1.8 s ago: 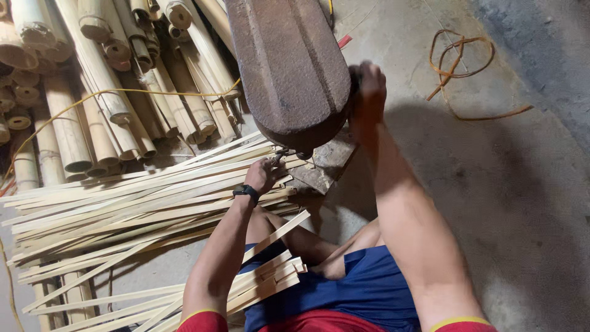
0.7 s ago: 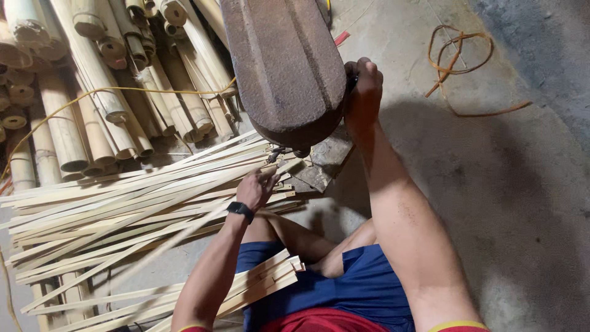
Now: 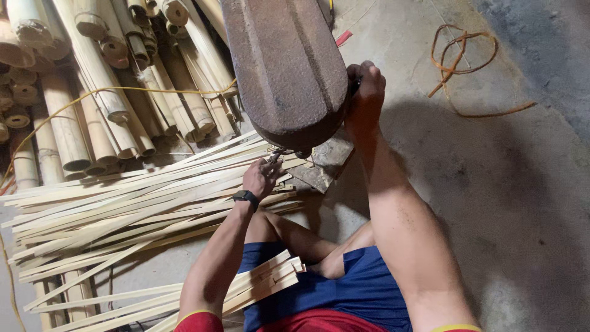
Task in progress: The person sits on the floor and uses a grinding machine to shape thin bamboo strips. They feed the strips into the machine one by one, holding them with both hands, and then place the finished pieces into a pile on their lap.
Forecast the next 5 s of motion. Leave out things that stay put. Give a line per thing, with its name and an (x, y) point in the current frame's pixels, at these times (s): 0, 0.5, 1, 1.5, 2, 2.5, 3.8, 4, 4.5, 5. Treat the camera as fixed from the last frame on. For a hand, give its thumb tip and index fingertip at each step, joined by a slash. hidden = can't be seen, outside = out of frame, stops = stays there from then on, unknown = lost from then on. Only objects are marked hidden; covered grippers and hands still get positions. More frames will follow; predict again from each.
black drill press lever handle: (354, 85) (357, 75) (367, 98) (367, 107) (367, 119) hidden (355, 83) (356, 106) (353, 82) (354, 105)
right hand: (372, 63)/(355, 83) (372, 62)/(349, 78) (384, 77)/(361, 98) (384, 84)/(363, 106) (384, 97)/(363, 117) (370, 23)/(337, 30) (367, 83)/(355, 79) (367, 98)/(354, 96) (356, 65)/(341, 80) (363, 99)/(348, 101)

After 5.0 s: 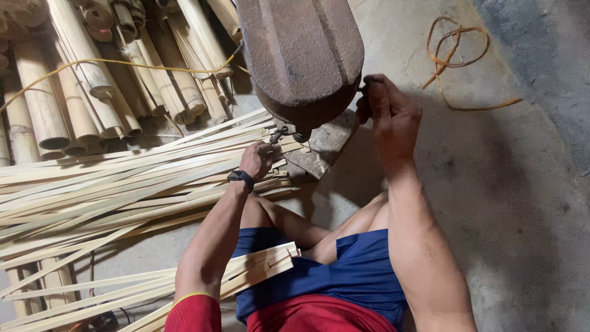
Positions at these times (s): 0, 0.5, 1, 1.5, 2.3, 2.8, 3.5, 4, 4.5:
black drill press lever handle: (366, 89) (369, 103) (370, 106) (356, 53) (362, 61) (359, 66) (366, 94) (366, 106) (363, 90)
thin bamboo strip: hidden hidden hidden hidden (151, 218) (150, 199) stops
left hand: (275, 154)/(278, 148) (274, 155)/(278, 146) (273, 154)/(278, 146) (250, 160)/(256, 156) (260, 178)/(263, 169) (272, 153)/(270, 147) stops
right hand: (378, 82)/(359, 85) (376, 103)/(365, 94) (375, 107)/(365, 101) (360, 37)/(350, 42) (366, 48)/(352, 62) (365, 54)/(352, 65) (371, 89)/(358, 90) (369, 106)/(362, 103) (372, 86)/(361, 85)

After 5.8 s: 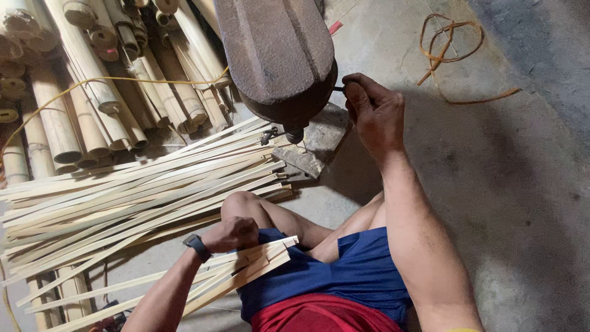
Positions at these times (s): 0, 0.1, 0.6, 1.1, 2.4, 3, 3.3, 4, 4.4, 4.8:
black drill press lever handle: (344, 89) (343, 88) (344, 88) (338, 66) (345, 95) (346, 93) (339, 58) (341, 63) (340, 68) (342, 70)
thin bamboo strip: (157, 277) (156, 275) (162, 238) (151, 207) (153, 201) (150, 203) (152, 204) hidden hidden hidden
thin bamboo strip: hidden hidden (167, 275) (167, 275) (167, 275) (167, 275) (167, 275) (153, 223) (155, 209) (155, 210)
left hand: (253, 243)/(259, 234) (254, 253)/(258, 241) (263, 198)/(269, 181) (271, 160)/(270, 154) (273, 157)/(273, 151) (271, 157)/(273, 152) (259, 159)/(256, 154) (274, 169)/(273, 164) (279, 157)/(277, 154) (278, 157)/(276, 154)
right hand: (347, 83)/(341, 81) (346, 82)/(340, 81) (347, 82)/(341, 83) (344, 56)/(334, 65) (350, 91)/(342, 90) (352, 92)/(343, 92) (341, 41)/(333, 49) (343, 48)/(335, 58) (342, 53)/(335, 63) (342, 58)/(335, 67)

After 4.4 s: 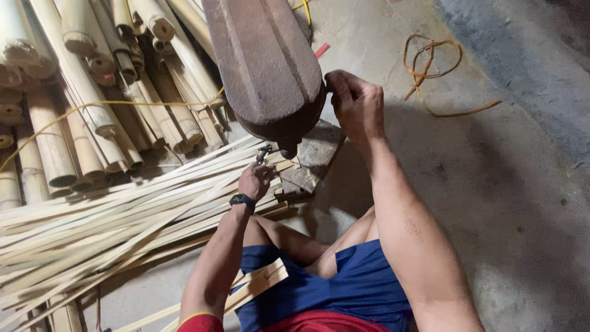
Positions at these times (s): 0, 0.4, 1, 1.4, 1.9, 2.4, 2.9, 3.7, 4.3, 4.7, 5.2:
black drill press lever handle: (329, 87) (332, 89) (335, 112) (339, 119) (339, 128) (330, 80) (329, 86) stops
thin bamboo strip: (152, 228) (152, 229) (151, 232) (151, 232) (150, 232) (146, 235) (144, 239) (144, 239) hidden hidden hidden
thin bamboo strip: hidden hidden hidden hidden hidden hidden (127, 330) (171, 257) (155, 227) (154, 225) (156, 221)
left hand: (274, 172)/(272, 168) (273, 171)/(272, 169) (275, 173)/(272, 171) (273, 176)/(274, 170) (275, 173)/(273, 170) (264, 177)/(264, 170) (228, 281)/(220, 273) (261, 186)/(261, 178) (270, 174)/(269, 171) (269, 169)/(264, 165) (271, 169)/(265, 168)
right hand: (331, 73)/(325, 82) (331, 78)/(325, 86) (338, 109)/(330, 105) (341, 120)/(336, 114) (344, 130)/(339, 122) (331, 64)/(322, 73) (330, 72)/(323, 82) (335, 80)/(329, 85) (333, 86)/(329, 86) (334, 85)/(328, 86) (336, 78)/(327, 82)

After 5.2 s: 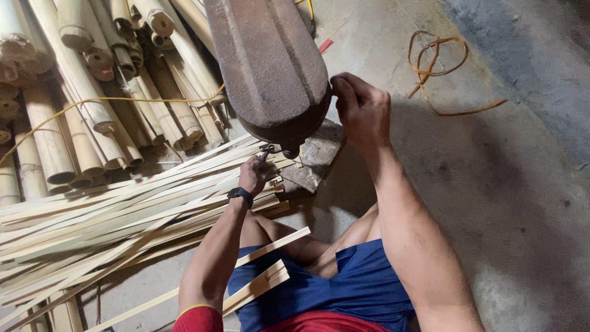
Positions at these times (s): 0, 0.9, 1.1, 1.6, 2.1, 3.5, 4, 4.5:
black drill press lever handle: (334, 89) (341, 113) (341, 116) (341, 122) (335, 89) (333, 89) (335, 93) (339, 111)
thin bamboo strip: (170, 295) (170, 295) (170, 295) (170, 295) (170, 295) (155, 229) stops
right hand: (338, 77)/(328, 81) (343, 114)/(337, 109) (344, 117)/(338, 112) (346, 126)/(340, 120) (340, 81)/(331, 84) (334, 79)/(329, 83) (337, 85)/(330, 87) (339, 111)/(335, 106)

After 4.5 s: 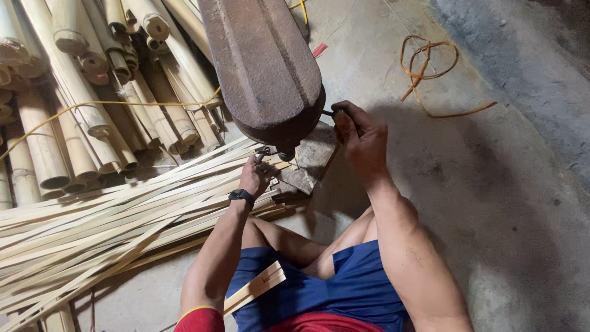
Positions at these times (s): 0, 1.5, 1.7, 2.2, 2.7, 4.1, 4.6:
black drill press lever handle: (335, 113) (325, 84) (328, 83) (328, 90) (327, 91) (335, 111) (336, 116)
thin bamboo strip: (152, 235) (141, 244) (141, 244) (141, 244) (141, 244) hidden hidden
thin bamboo strip: hidden (212, 317) (212, 315) (210, 271) (172, 261) (152, 227) (151, 227)
left hand: (276, 170)/(265, 162) (257, 226)/(255, 216) (260, 280)/(259, 275) (256, 230)/(253, 221) (259, 201)/(255, 189) (263, 175)/(267, 169) (265, 175)/(266, 169)
right hand: (335, 113)/(331, 109) (327, 70)/(319, 82) (327, 70)/(321, 82) (329, 79)/(323, 85) (327, 83)/(322, 86) (336, 107)/(330, 105) (337, 117)/(332, 112)

